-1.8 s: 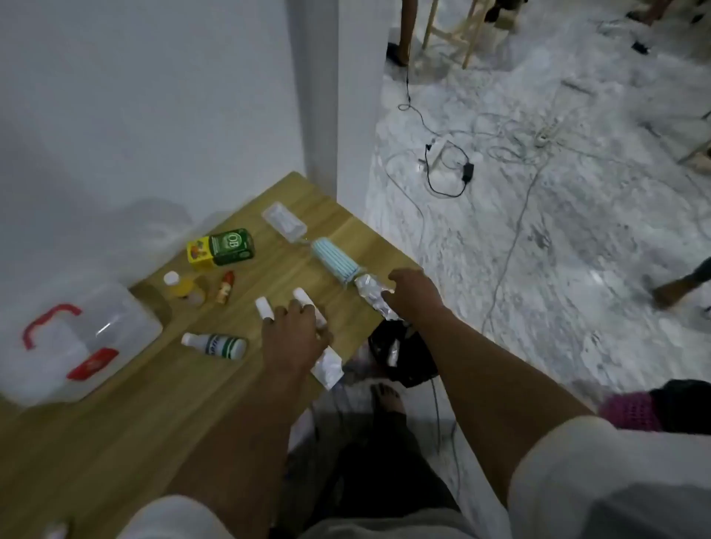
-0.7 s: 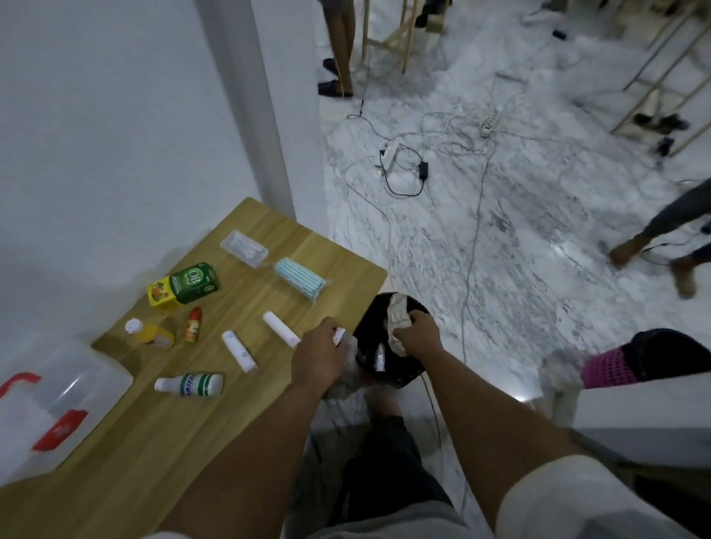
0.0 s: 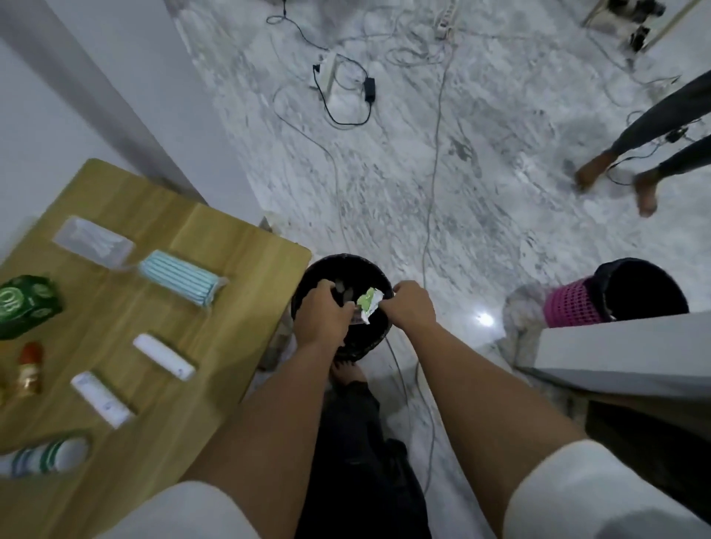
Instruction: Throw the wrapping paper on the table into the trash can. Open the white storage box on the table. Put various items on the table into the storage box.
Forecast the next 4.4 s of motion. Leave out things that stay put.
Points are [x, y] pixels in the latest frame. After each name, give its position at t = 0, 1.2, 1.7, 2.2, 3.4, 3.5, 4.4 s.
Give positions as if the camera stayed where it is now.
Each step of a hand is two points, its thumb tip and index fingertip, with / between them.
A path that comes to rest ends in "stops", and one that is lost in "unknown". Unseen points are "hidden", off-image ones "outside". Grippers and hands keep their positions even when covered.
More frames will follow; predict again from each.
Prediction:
left hand: [351, 299]/[329, 283] outside outside outside outside outside outside
right hand: [387, 308]/[395, 308] outside outside outside outside outside outside

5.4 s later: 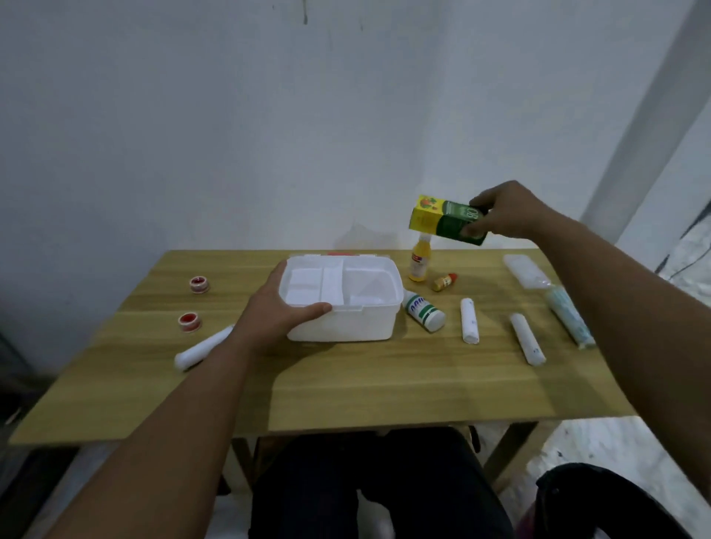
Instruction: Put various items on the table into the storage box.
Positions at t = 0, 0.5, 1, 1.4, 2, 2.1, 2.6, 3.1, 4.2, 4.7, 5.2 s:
green and yellow medicine carton: [448, 220] [376, 275] [356, 291] [350, 291] [357, 295] stops
clear flat plastic packet: [527, 271] [527, 271] [527, 271] [527, 271] [527, 271] [527, 271] [504, 252] [398, 232] [356, 292] hidden hidden
pack of blue face masks: [570, 317] [570, 317] [570, 317] [570, 317] [570, 317] [570, 317] [570, 317] [570, 317] [570, 317] [570, 317] [561, 301]
left hand: [326, 304]/[300, 256] [328, 306]/[296, 259] [328, 308]/[297, 259] [328, 307]/[297, 258] [330, 309]/[302, 259] [330, 308]/[305, 258] [328, 311]/[302, 258] [328, 310]/[297, 260] [330, 309]/[295, 259] [331, 309]/[310, 268] [332, 308]/[300, 263]
right hand: [466, 236]/[472, 216] [397, 282]/[393, 255] [360, 301]/[356, 275] [349, 305]/[342, 283] [496, 249]/[495, 242] [521, 265]/[523, 264] [519, 265]/[522, 265] [423, 251]/[419, 221] [354, 301]/[348, 278] [440, 250]/[440, 241] [567, 316]/[574, 319]

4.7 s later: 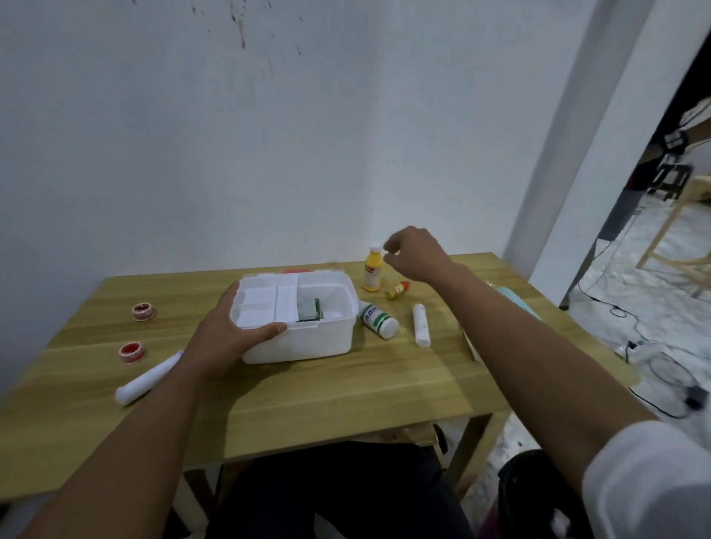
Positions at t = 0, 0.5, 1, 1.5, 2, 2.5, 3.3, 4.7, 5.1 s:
pack of blue face masks: [517, 301] [502, 300] [364, 271] [303, 315] hidden hidden hidden hidden hidden
yellow bottle with white cap: [373, 269] [373, 269] [373, 269] [373, 269] [373, 269] [369, 267] [364, 247] [327, 291] [327, 291]
white bottle with green label: [378, 320] [378, 320] [378, 320] [378, 320] [378, 320] [378, 320] [378, 320] [379, 323] [368, 263]
left hand: [284, 326]/[260, 286] [284, 324]/[251, 281] stops
right hand: [388, 260]/[388, 251] [507, 313]/[514, 315] [384, 281]/[372, 261] [313, 318]/[313, 311] [325, 280]/[324, 276] [373, 255]/[377, 247] [369, 233]/[370, 223] [366, 321]/[375, 308] [359, 269]/[368, 247]

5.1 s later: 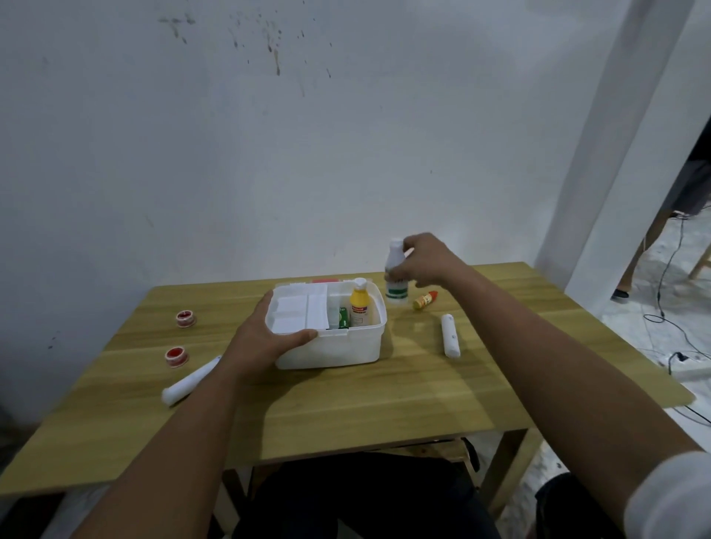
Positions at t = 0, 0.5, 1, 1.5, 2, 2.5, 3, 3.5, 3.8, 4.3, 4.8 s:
white bottle with green label: [397, 272] [363, 305] stops
white gauze roll: [450, 336] [450, 336] [450, 336] [450, 336] [451, 329] [429, 295] [369, 288] [372, 314] stops
white gauze roll: [499, 334] [499, 334] hidden hidden hidden [422, 285] [375, 282] [376, 296] [377, 302] [377, 311] [377, 311]
right hand: [387, 278]/[397, 257] [364, 316]/[358, 299] [396, 279]/[395, 266] [443, 329]/[474, 330] [441, 310]/[459, 316] [416, 288]/[421, 262] [363, 282]/[369, 253] [362, 311]/[367, 300] [366, 303]/[367, 305] [434, 309]/[420, 295] [412, 297]/[421, 290]

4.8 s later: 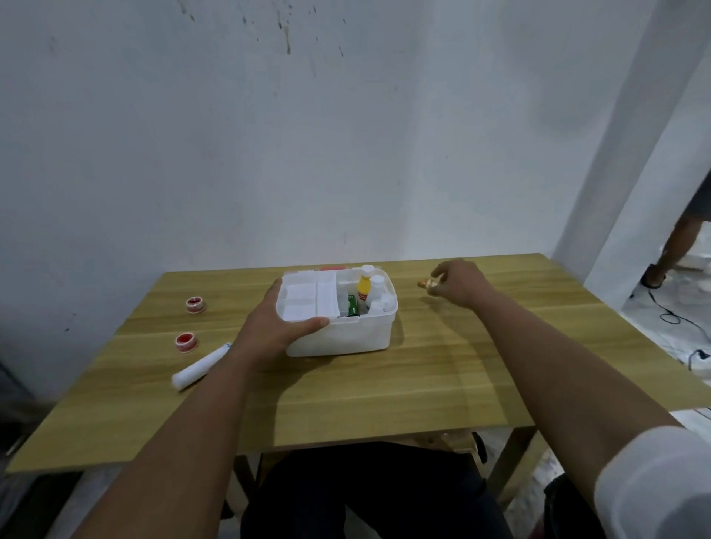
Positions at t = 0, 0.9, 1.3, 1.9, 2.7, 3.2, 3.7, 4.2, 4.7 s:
white first-aid box with clear lid and red handle: [338, 312] [337, 313] [337, 312] [346, 308] [346, 307] [354, 307] [346, 308] stops
small orange bottle with red cap: [431, 284] [390, 298] [371, 305] stops
white gauze roll: [201, 367] [201, 367] [201, 367] [230, 330] [265, 284] [336, 297] stops
left hand: [326, 319]/[297, 276] [325, 318]/[296, 277] [325, 318]/[295, 277] [274, 304]/[258, 292] [274, 275]/[262, 260] [343, 280]/[326, 277] [213, 294]/[208, 292] [194, 326]/[182, 334] [203, 304]/[194, 312]
right hand: [424, 288]/[433, 281] [369, 308]/[360, 305] [346, 271]/[347, 267] [376, 323]/[378, 271] [372, 315]/[382, 266] stops

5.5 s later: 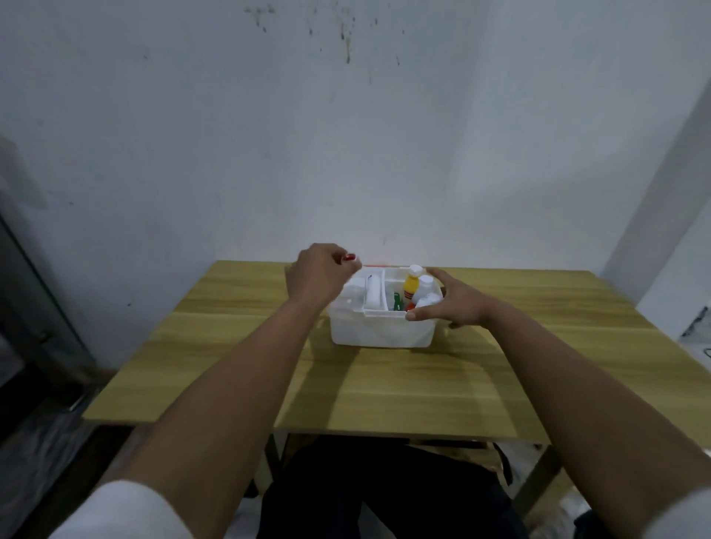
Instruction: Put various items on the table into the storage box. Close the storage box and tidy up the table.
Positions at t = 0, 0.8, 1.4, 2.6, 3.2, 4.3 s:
white first-aid box with clear lid and red handle: [382, 308] [381, 309] [385, 312] [385, 319] [385, 307] [381, 258]
small red and white tape roll: hidden [341, 306] [341, 306] [341, 306] [341, 306] [350, 258]
small red and white tape roll: [349, 259] [354, 299] [354, 302] [354, 302] [354, 302] [359, 255]
left hand: [359, 257]/[349, 259] [347, 289]/[336, 285] [344, 250]/[339, 276] [382, 318]/[347, 270] [374, 329]/[348, 262] [371, 275]/[345, 216]
right hand: [410, 315]/[423, 271] [409, 313]/[425, 271] [415, 251]/[417, 279] [393, 321]/[420, 277] [391, 331]/[417, 273] [386, 278]/[408, 232]

